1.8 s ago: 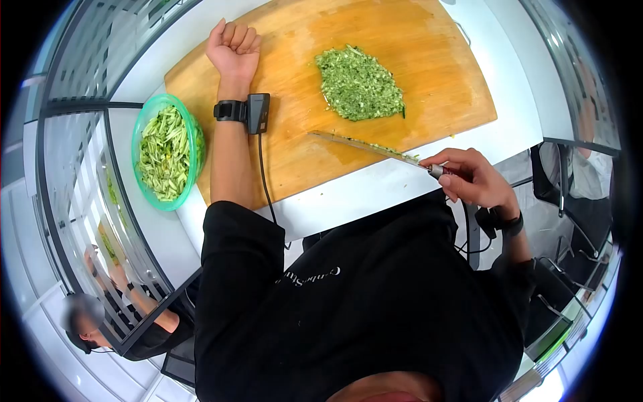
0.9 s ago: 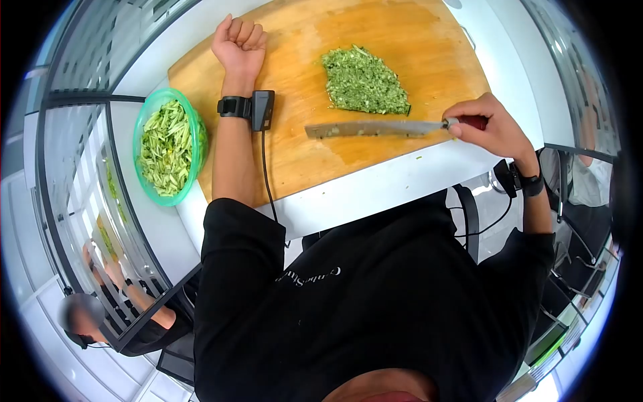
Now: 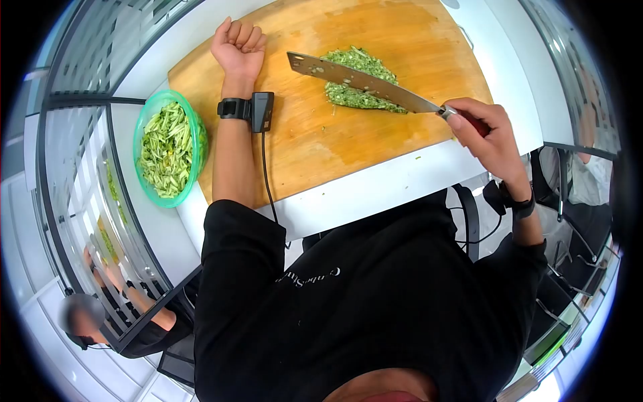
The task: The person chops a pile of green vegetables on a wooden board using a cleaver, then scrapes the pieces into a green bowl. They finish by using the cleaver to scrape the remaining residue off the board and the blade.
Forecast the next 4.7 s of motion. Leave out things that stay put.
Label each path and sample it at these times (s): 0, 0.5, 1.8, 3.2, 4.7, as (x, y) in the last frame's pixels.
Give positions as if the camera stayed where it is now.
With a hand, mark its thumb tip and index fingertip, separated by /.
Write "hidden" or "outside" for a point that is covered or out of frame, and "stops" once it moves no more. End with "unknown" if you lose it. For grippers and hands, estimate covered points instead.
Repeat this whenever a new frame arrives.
cleaver with red handle: (374, 86) (380, 92) (390, 76) (418, 69) (416, 70)
right hand: (448, 120)/(444, 112) (439, 126)/(436, 123) (449, 124)/(444, 119) (464, 111)/(453, 112) (456, 112)/(455, 111)

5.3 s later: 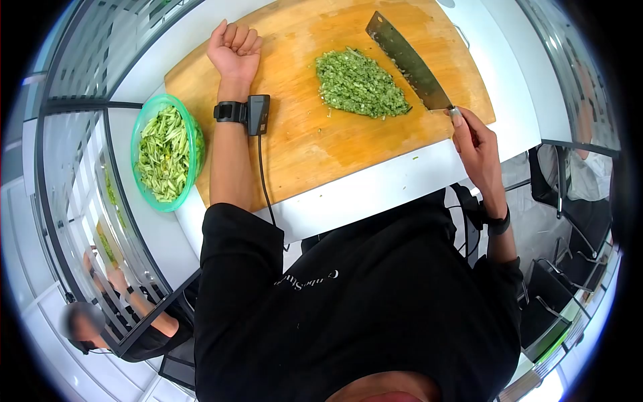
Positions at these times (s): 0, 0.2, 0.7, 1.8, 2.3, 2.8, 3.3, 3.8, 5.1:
cleaver with red handle: (416, 70) (412, 73) (408, 64) (395, 77) (398, 81) (395, 77) (371, 85) (362, 88) (350, 103)
right hand: (455, 118)/(450, 116) (453, 117)/(450, 113) (458, 120)/(448, 111) (441, 137)/(428, 115) (440, 142)/(430, 114) (438, 151)/(430, 121) (417, 146)/(407, 119) (420, 147)/(407, 123) (417, 153)/(398, 130)

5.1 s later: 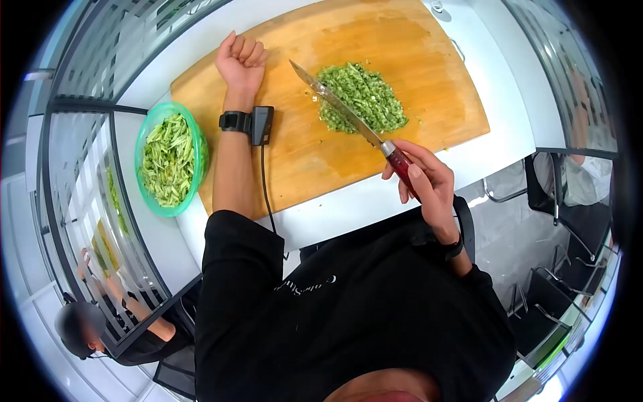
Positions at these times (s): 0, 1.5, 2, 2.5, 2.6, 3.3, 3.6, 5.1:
cleaver with red handle: (350, 116) (363, 97) (365, 99) (380, 88) (379, 93) (387, 90) (394, 87) (393, 91)
right hand: (412, 162)/(394, 142) (420, 154)/(406, 132) (425, 151)/(410, 130) (435, 150)/(421, 128) (433, 147)/(420, 127) (439, 147)/(427, 127) (444, 148)/(433, 128) (446, 148)/(434, 128)

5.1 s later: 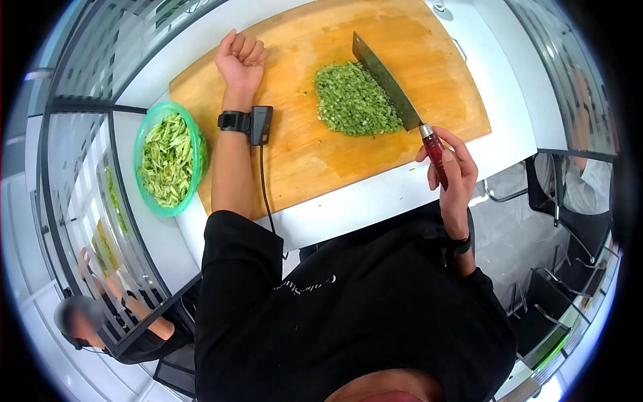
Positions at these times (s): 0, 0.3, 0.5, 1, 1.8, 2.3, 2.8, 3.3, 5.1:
cleaver with red handle: (393, 90) (390, 92) (397, 87) (391, 88) (381, 94) (380, 96) (381, 89) (382, 89) (385, 129)
right hand: (447, 149)/(435, 128) (445, 150)/(432, 129) (451, 153)/(439, 131) (448, 151)/(433, 130) (444, 149)/(427, 130) (441, 148)/(424, 131) (452, 151)/(433, 129) (422, 159)/(421, 158) (439, 117)/(456, 121)

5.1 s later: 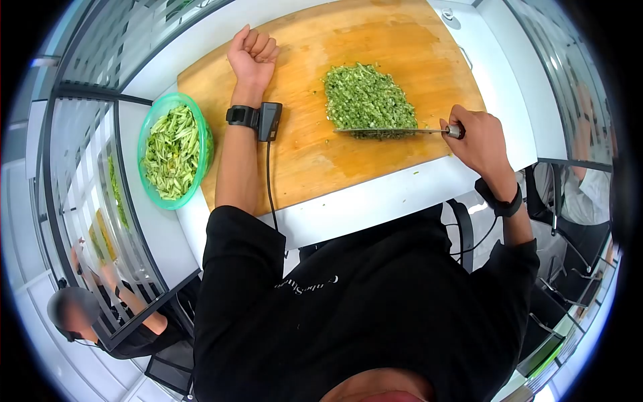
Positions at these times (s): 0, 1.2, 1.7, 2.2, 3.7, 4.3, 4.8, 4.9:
cleaver with red handle: (392, 132) (387, 121) (388, 121) (392, 120) (392, 113) (395, 113) (394, 112) (391, 115)
right hand: (444, 122)/(461, 127) (445, 110)/(453, 115) (449, 113)/(452, 114) (453, 121)/(456, 123) (447, 113)/(458, 124) (449, 115)/(463, 127) (446, 117)/(458, 127) (444, 117)/(457, 127)

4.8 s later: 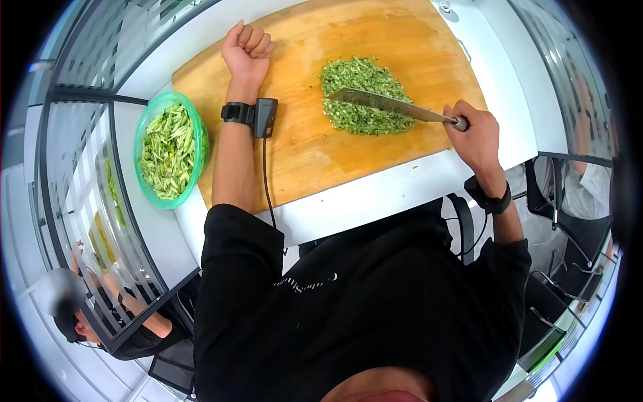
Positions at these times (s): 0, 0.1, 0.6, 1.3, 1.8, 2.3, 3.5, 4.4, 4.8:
cleaver with red handle: (392, 106) (388, 109) (386, 106) (379, 97) (365, 48) (368, 44) (355, 52) (352, 60) (355, 63)
right hand: (445, 110)/(457, 121) (443, 111)/(456, 121) (444, 100)/(457, 108) (428, 86)/(448, 93) (414, 45)/(435, 49) (418, 35)/(436, 39) (400, 6)/(419, 27) (398, 14)/(419, 31) (398, 17)/(420, 32)

